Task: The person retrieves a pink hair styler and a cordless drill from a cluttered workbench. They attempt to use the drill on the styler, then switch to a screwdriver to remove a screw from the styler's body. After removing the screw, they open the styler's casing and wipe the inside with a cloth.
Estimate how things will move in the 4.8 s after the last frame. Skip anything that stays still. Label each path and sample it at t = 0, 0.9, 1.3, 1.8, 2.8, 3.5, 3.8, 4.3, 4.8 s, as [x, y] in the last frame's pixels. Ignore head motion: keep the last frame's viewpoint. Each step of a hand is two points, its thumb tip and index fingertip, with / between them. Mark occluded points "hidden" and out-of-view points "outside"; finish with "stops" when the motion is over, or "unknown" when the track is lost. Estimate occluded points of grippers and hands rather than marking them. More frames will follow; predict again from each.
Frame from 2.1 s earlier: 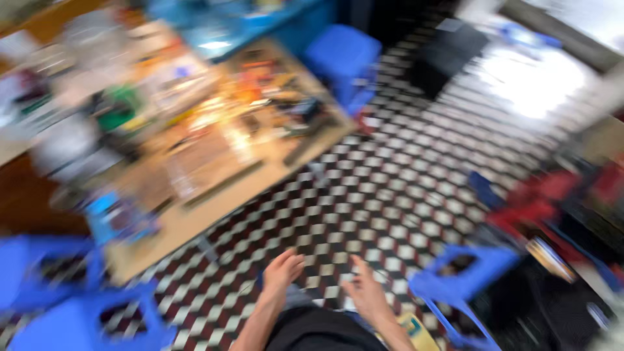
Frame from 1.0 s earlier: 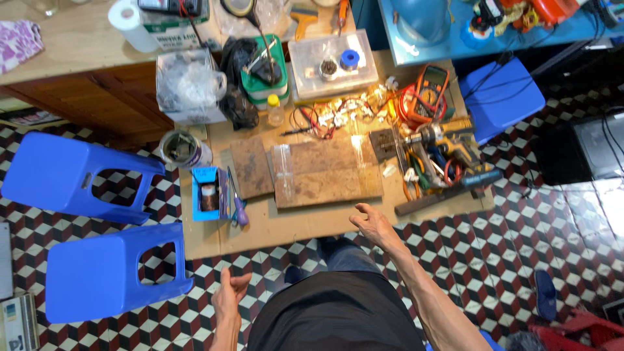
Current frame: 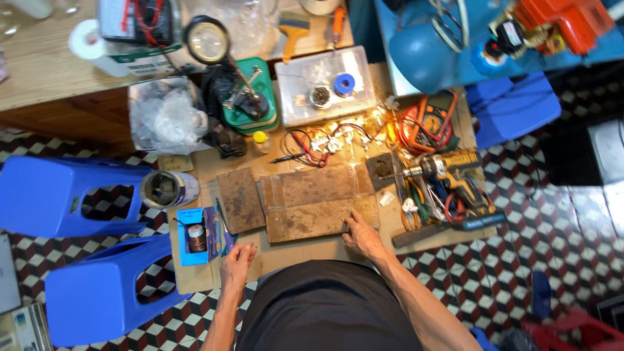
left hand: [249, 241]/[254, 240] [252, 224]/[268, 244] [268, 225]/[275, 234] [285, 225]/[274, 231] [369, 196]/[368, 188] [392, 182]/[393, 179] [424, 188]/[416, 173] [424, 191]/[418, 184] [425, 196]/[421, 179]
right hand: [342, 235]/[344, 216] [363, 219]/[372, 204] [360, 237]/[371, 223] [364, 251]/[378, 253] [385, 281]/[398, 270] [392, 298]/[402, 292] [394, 303]/[404, 297] [388, 315]/[398, 311] [383, 326]/[392, 323]

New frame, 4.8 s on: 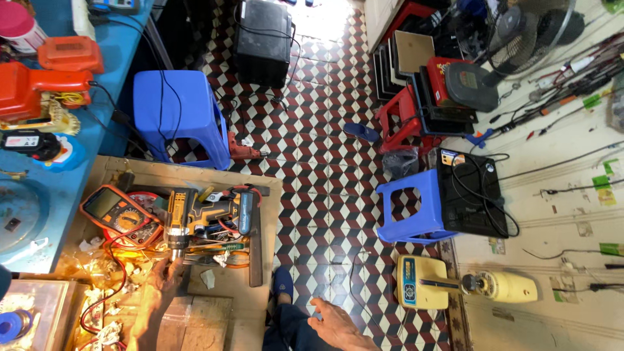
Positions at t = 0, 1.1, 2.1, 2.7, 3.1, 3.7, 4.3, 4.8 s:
left hand: [187, 248]/[173, 242] [235, 236]/[254, 241] [188, 195]/[176, 194] [147, 181]/[138, 190] [147, 179]/[138, 187] [152, 191]/[146, 201] [154, 198]/[148, 207] [125, 172]/[121, 179]
right hand: [311, 321]/[315, 304] [271, 209]/[282, 219] [90, 40]/[98, 56] outside outside outside outside outside

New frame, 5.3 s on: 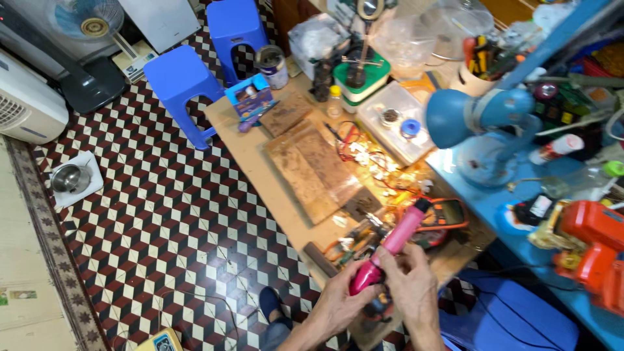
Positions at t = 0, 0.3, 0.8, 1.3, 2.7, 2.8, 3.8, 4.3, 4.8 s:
pink hair styler: [388, 250] [255, 245] [271, 204] [317, 186] [314, 164] stops
left hand: [382, 291]/[378, 269] [264, 243]/[278, 243] [256, 178]/[268, 179] [311, 164]/[316, 166] [315, 159]/[317, 162] [317, 158]/[318, 161] [313, 154]/[316, 155] stops
right hand: [384, 252]/[391, 252] [283, 263]/[291, 254] [287, 259]/[289, 250] [332, 237]/[322, 245] [321, 215]/[325, 214] [331, 221]/[327, 214] [329, 213]/[337, 212] [330, 215]/[334, 214] [330, 218]/[332, 217]

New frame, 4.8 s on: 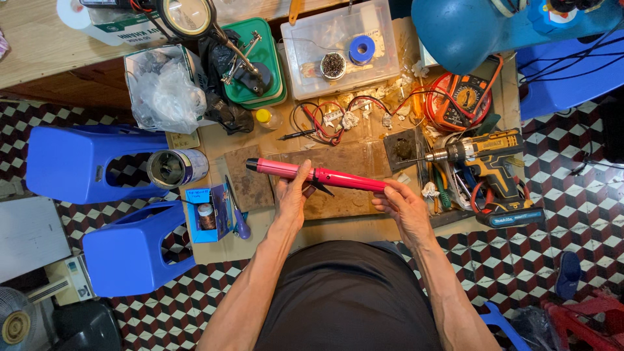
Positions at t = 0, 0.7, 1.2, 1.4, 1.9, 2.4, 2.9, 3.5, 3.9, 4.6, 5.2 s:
pink hair styler: [317, 175] [316, 179] [318, 183] [318, 184] [318, 184] [317, 186] [316, 186] [311, 174] [315, 174] [337, 185] [341, 190]
yellow and black cordless drill: [488, 153] [488, 153] [488, 153] [488, 153] [488, 153] [488, 153] [488, 153] [492, 152] [517, 169] [444, 209] [429, 246]
left hand: [306, 166]/[302, 169] [304, 169]/[301, 173] [299, 173]/[295, 172] [300, 173]/[296, 170] [300, 177]/[295, 172] [300, 176]/[295, 176] [302, 175]/[298, 176] [299, 176]/[306, 184] [329, 182]/[319, 159] [338, 192]/[340, 174] [357, 189]/[352, 172]
right hand: [390, 189]/[384, 182] [389, 192]/[381, 187] [393, 192]/[386, 183] [391, 194]/[386, 185] [390, 194]/[386, 186] [391, 193]/[384, 187] [421, 193]/[423, 184] [485, 176]/[508, 160] [503, 204]/[540, 188] [416, 224]/[422, 209] [404, 255]/[411, 246]

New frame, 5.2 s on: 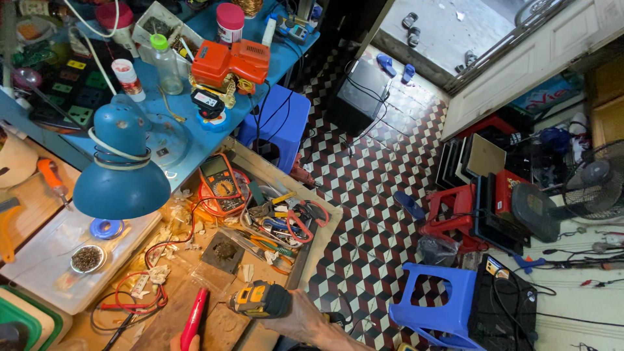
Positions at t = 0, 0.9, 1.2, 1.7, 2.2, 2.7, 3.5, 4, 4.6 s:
pink hair styler: [191, 327] [173, 344] outside stops
yellow and black cordless drill: [262, 300] [253, 277] [248, 270] [234, 272] [227, 275] [209, 275] [211, 278] [220, 272] [213, 277]
left hand: [204, 311]/[189, 303] [189, 328]/[176, 327] stops
right hand: [263, 322]/[266, 309] [253, 299]/[246, 290] [243, 296]/[247, 286] [227, 296]/[236, 285] [222, 300]/[229, 290] [208, 298]/[206, 278] [209, 303]/[210, 283] [215, 298]/[222, 285] [210, 301]/[213, 283]

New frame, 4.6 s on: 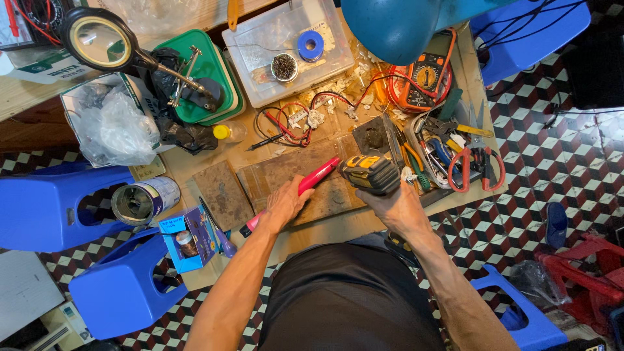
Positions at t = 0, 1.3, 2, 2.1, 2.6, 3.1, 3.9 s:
pink hair styler: [293, 194] [293, 194] [305, 199] [309, 197] [309, 195] [300, 188] [299, 187]
yellow and black cordless drill: [370, 174] [371, 172] [384, 182] [383, 180] [385, 175] stops
left hand: [313, 190]/[303, 180] [316, 189]/[304, 176] [302, 201]/[297, 184] [295, 196]/[295, 186] [311, 205]/[307, 201] [305, 197]/[306, 197] [293, 192]/[304, 192]
right hand: [357, 194]/[364, 177] [356, 192]/[364, 177] [369, 201]/[377, 196] [370, 199]/[378, 194] [371, 195]/[378, 191] [374, 193]/[381, 181] [373, 195]/[379, 189]

